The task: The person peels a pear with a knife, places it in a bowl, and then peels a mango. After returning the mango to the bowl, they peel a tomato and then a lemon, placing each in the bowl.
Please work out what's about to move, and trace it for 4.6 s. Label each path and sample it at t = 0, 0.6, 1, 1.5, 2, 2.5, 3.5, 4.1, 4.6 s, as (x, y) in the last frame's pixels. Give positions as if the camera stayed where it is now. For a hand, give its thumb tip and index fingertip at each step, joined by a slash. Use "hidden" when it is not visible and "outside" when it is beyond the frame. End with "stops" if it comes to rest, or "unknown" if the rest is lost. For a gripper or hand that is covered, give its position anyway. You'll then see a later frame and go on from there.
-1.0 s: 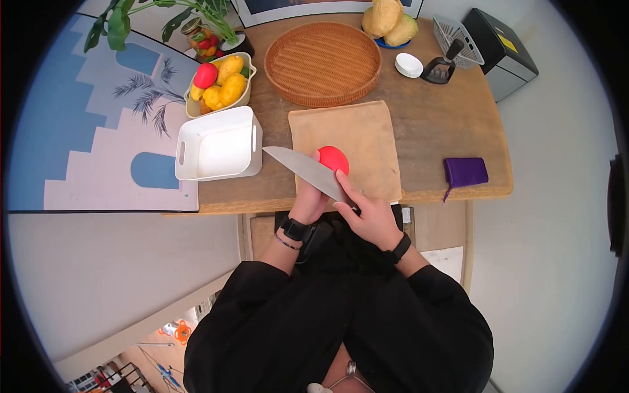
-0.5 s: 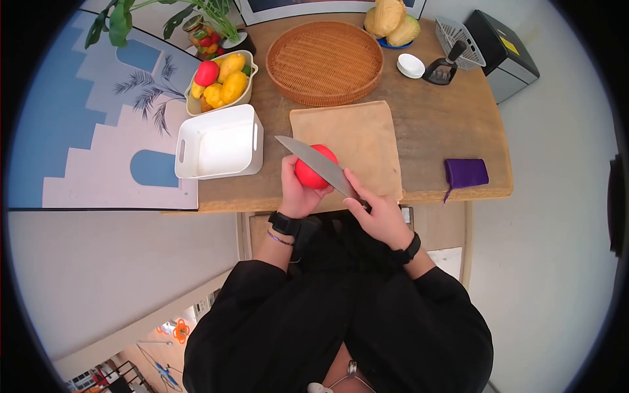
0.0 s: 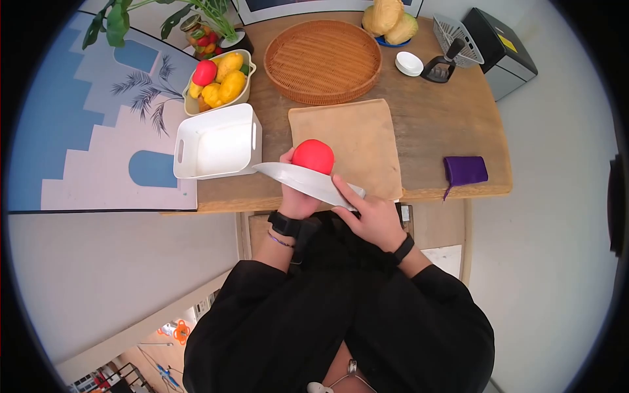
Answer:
red tomato: (313, 160) (320, 161) (324, 188) (325, 164) (326, 167) (202, 118) (188, 101) stops
large kitchen knife: (313, 184) (313, 175) (330, 170) (316, 181) (358, 137) (377, 143) (508, 132) (387, 92) (289, 120)
left hand: (287, 150)/(315, 146) (296, 148)/(327, 147) (307, 158)/(340, 171) (300, 151)/(330, 154) (307, 150)/(334, 155) (213, 118)/(190, 110) (156, 199)/(138, 173) (266, 239)/(241, 200) (300, 239)/(281, 203)
right hand: (341, 210)/(338, 177) (342, 205)/(341, 170) (356, 195)/(352, 162) (349, 209)/(342, 175) (369, 182)/(372, 157) (394, 178)/(399, 156) (520, 171)/(526, 148) (425, 123)/(415, 91) (330, 130)/(310, 105)

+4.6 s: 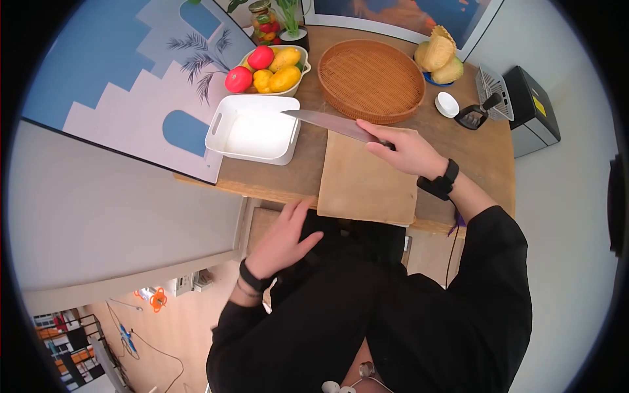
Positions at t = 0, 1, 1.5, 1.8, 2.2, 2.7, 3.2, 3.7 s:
large kitchen knife: (339, 126) (353, 133) (337, 159) (328, 179) (327, 190) (318, 218) (324, 201) (336, 178)
left hand: (319, 236)/(311, 198) (377, 178)/(374, 169) (370, 219)/(367, 202) (361, 243)/(356, 221) (358, 250)/(357, 229) (335, 255)/(332, 236) (342, 253)/(337, 229) (362, 242)/(348, 219)
right hand: (373, 146)/(361, 119) (376, 173)/(375, 141) (363, 203)/(362, 168) (357, 220)/(353, 183) (360, 230)/(357, 191) (350, 246)/(341, 208) (355, 236)/(346, 199) (364, 220)/(362, 180)

